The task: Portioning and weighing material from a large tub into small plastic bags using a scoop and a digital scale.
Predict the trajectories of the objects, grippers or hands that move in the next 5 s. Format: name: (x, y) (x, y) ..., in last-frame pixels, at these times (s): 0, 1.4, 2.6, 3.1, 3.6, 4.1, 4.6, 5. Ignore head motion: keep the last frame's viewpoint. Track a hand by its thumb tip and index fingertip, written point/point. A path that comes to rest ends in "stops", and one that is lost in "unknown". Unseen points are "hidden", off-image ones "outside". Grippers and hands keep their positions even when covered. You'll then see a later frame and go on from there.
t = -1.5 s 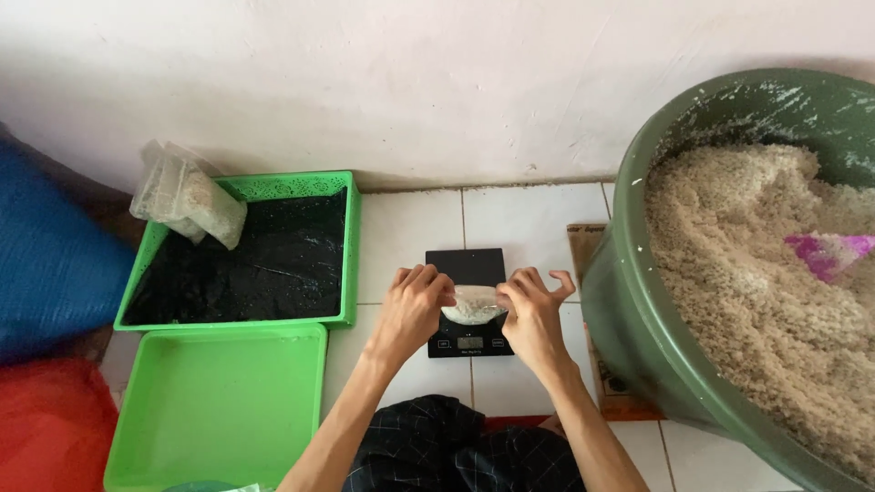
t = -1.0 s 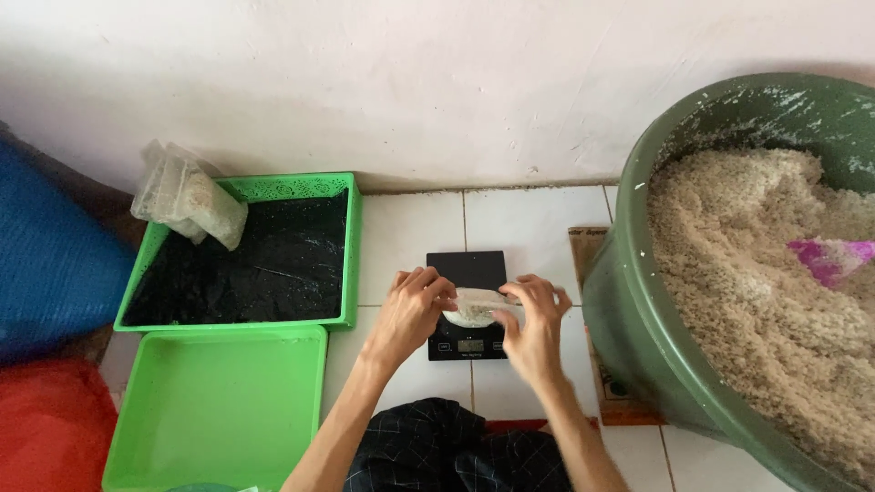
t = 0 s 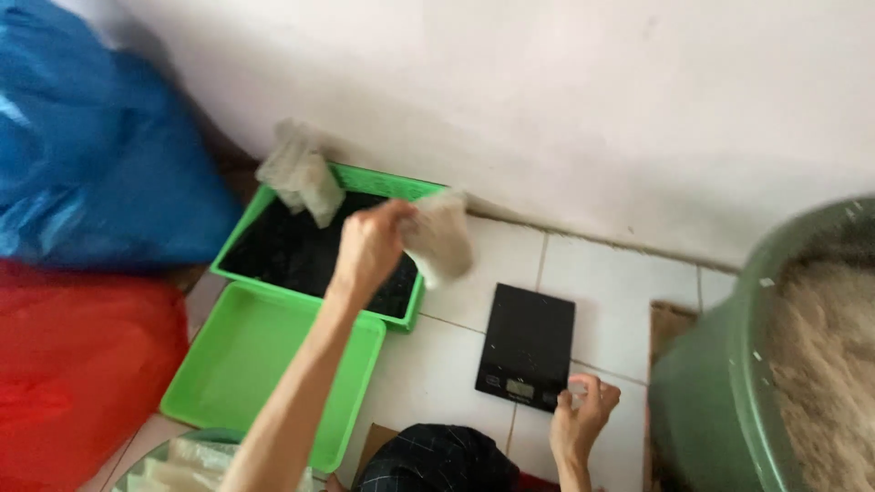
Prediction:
small clear plastic bag of grains: (439, 239) (339, 188) (349, 196) stops
small clear plastic bag: hidden hidden outside outside (144, 462) (476, 349) (523, 323) (523, 344)
left hand: (394, 228)/(411, 211) (330, 192)/(315, 176) outside outside outside/(129, 418) (474, 309)/(455, 268) (484, 319)/(468, 278) (562, 409)/(551, 319)
right hand: (565, 397)/(567, 384) (545, 401)/(543, 380) (546, 396)/(545, 385) (532, 395)/(529, 382) (523, 393)/(521, 380) (470, 432)/(480, 393) (544, 389)/(543, 385) (562, 413)/(561, 406)

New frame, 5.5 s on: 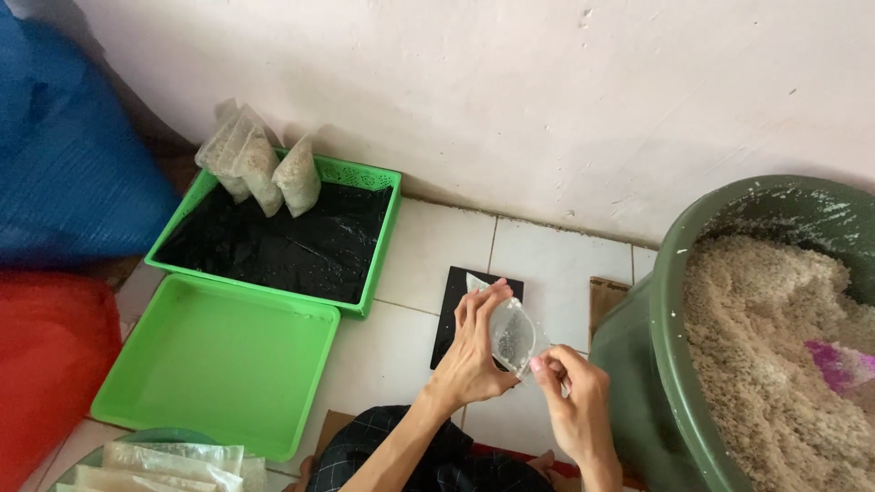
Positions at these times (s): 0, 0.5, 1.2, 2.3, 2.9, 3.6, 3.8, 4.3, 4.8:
small clear plastic bag: (506, 328) (501, 338) (535, 325) outside (821, 305) (801, 323) (800, 322) (810, 322) (824, 313)
pink plastic scoop: hidden hidden (844, 365) (844, 365) (815, 401) (842, 426) outside (870, 388) (872, 343)
left hand: (518, 369)/(507, 293) (525, 368)/(502, 299) (540, 352)/(541, 278) (867, 360)/outside (858, 379)/outside (860, 393)/outside (868, 404)/(870, 298) outside outside
right hand: (534, 363)/(535, 374) (528, 375)/(528, 379) (599, 383)/(597, 390) outside outside outside outside outside outside

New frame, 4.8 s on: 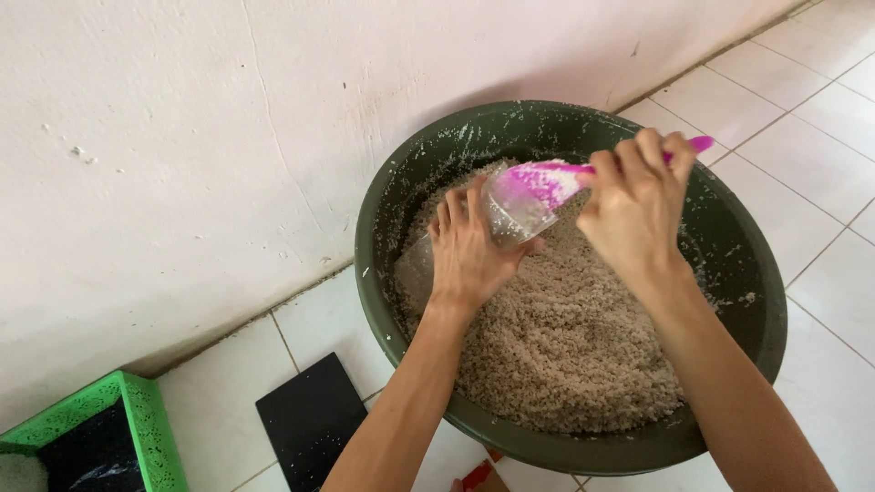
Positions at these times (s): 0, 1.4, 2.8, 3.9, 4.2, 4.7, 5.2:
small clear plastic bag: (481, 236) (494, 249) (493, 236) (498, 238) (503, 243) (506, 239) (487, 213)
pink plastic scoop: (574, 174) (616, 250) (597, 193) (570, 268) (611, 240) (554, 228) (541, 203)
left hand: (541, 245)/(484, 175) (543, 276)/(508, 200) (522, 261)/(484, 199) (523, 264)/(489, 204) (521, 272)/(495, 207) (521, 271)/(497, 206) (511, 236)/(470, 171)
right hand: (578, 169)/(596, 171) (641, 244)/(647, 255) (618, 188)/(625, 188) (608, 249)/(609, 253) (643, 225)/(652, 232) (574, 213)/(591, 221) (563, 193)/(561, 195)

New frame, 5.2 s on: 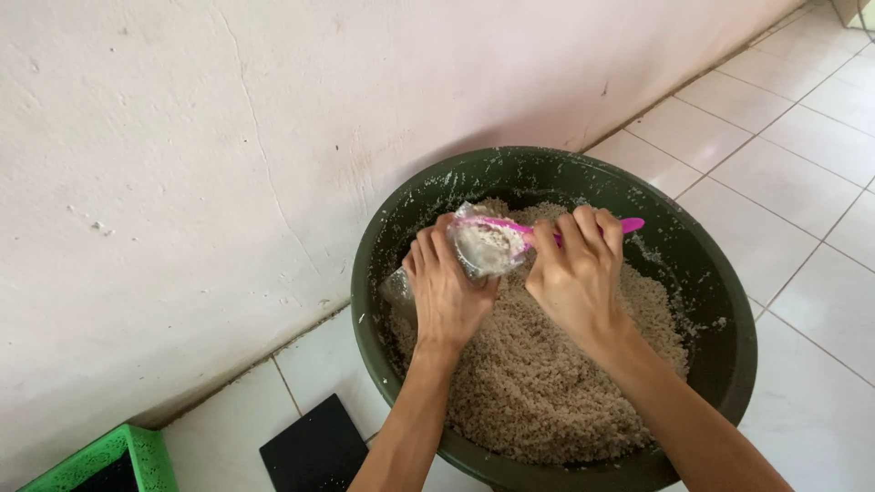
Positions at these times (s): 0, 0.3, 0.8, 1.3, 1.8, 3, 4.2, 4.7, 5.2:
small clear plastic bag: (472, 253) (470, 247) (468, 242) (473, 246) (485, 253) (490, 266) (475, 246) (480, 249) (490, 256)
pink plastic scoop: (530, 234) (534, 223) (578, 221) (533, 254) (537, 285) (535, 242) (576, 283) (576, 294) (596, 252)
left hand: (495, 273)/(453, 216) (489, 268)/(446, 218) (486, 262)/(439, 214) (486, 269)/(447, 216) (496, 281)/(466, 224) (504, 297)/(471, 236) (487, 270)/(451, 219) (490, 276)/(457, 221) (502, 282)/(475, 226)
right hand: (539, 232)/(538, 234) (564, 217)/(548, 221) (588, 210)/(597, 217) (550, 257)/(547, 248) (557, 279)/(565, 278) (540, 235)/(550, 242) (586, 271)/(593, 257) (590, 276)/(599, 283) (609, 244)/(618, 253)

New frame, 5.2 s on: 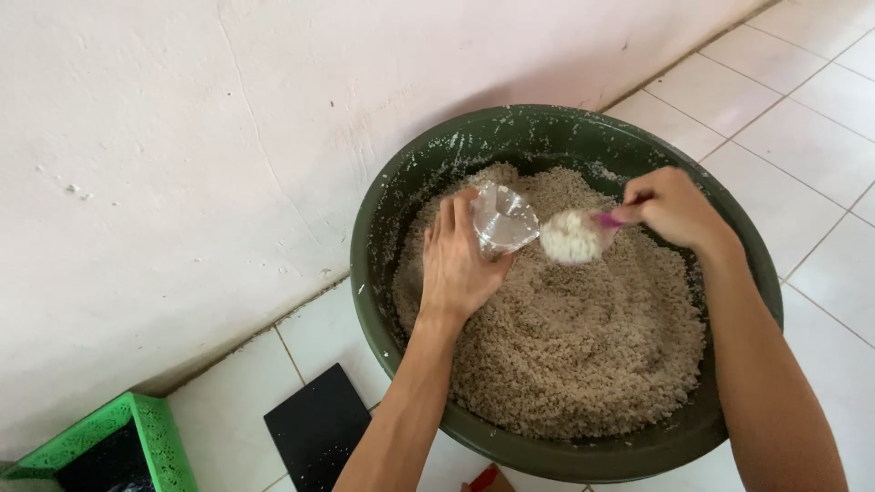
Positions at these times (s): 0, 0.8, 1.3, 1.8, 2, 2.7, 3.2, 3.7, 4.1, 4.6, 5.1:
small clear plastic bag: (494, 225) (497, 222) (493, 223) (493, 225) (492, 225) (493, 226) (493, 226) (472, 211) (465, 204) (480, 211) (483, 216)
pink plastic scoop: (606, 220) (552, 201) (589, 161) (564, 172) (572, 174) (592, 187) (601, 201) (561, 231) (549, 264) (562, 260) (598, 220)
left hand: (506, 253)/(478, 194) (504, 254)/(472, 192) (503, 251)/(468, 191) (500, 252)/(472, 196) (501, 254)/(472, 197) (499, 253)/(468, 195) (498, 253)/(466, 195) (483, 234)/(449, 185) (476, 234)/(435, 180) (489, 237)/(456, 187) (487, 243)/(459, 186)
right hand: (620, 212)/(630, 222) (557, 187)/(570, 196) (597, 144)/(604, 161) (565, 163)/(587, 167) (573, 163)/(596, 165) (614, 179)/(613, 176) (619, 194)/(625, 184) (582, 226)/(586, 226) (561, 258)/(574, 261) (580, 245)/(589, 257) (613, 210)/(612, 221)

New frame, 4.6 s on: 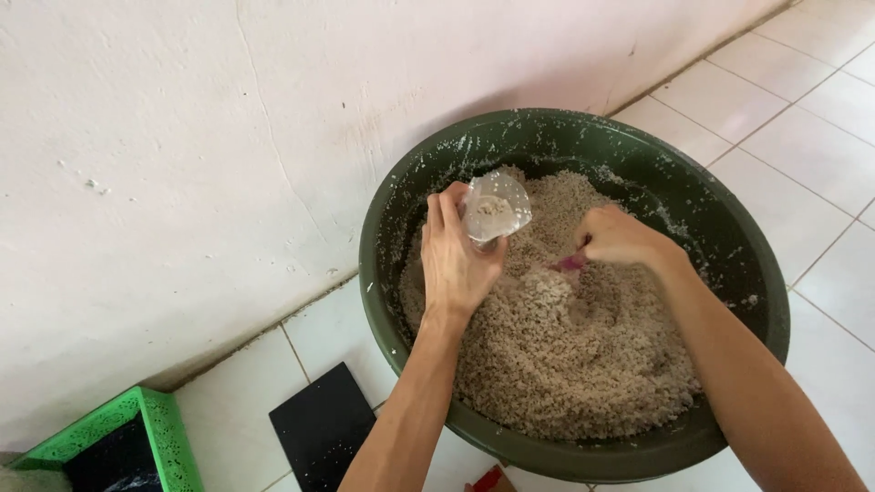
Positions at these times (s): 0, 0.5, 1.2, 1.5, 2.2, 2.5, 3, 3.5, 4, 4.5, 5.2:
small clear plastic bag: (491, 212) (493, 216) (490, 217) (486, 212) (479, 212) (483, 214) (483, 215) (483, 210) (483, 208) (497, 193) (526, 186)
pink plastic scoop: (570, 262) (607, 223) (553, 171) (526, 177) (528, 161) (560, 151) (516, 156) (543, 132) (547, 265) (552, 281) (552, 281)
left hand: (498, 238)/(467, 187) (497, 244)/(471, 187) (496, 246)/(459, 189) (496, 242)/(456, 189) (493, 239)/(452, 188) (493, 240)/(452, 188) (493, 241)/(452, 189) (491, 240)/(450, 189) (492, 236)/(459, 187) (520, 212)/(478, 158) (579, 176)/(525, 103)
right hand: (589, 247)/(598, 259) (622, 213)/(620, 224) (596, 154)/(601, 170) (546, 149)/(560, 154) (558, 117)/(575, 124) (591, 119)/(617, 134) (548, 123)/(572, 129) (582, 90)/(594, 103) (560, 259)/(567, 249) (509, 283)/(497, 214) (510, 272)/(499, 184)

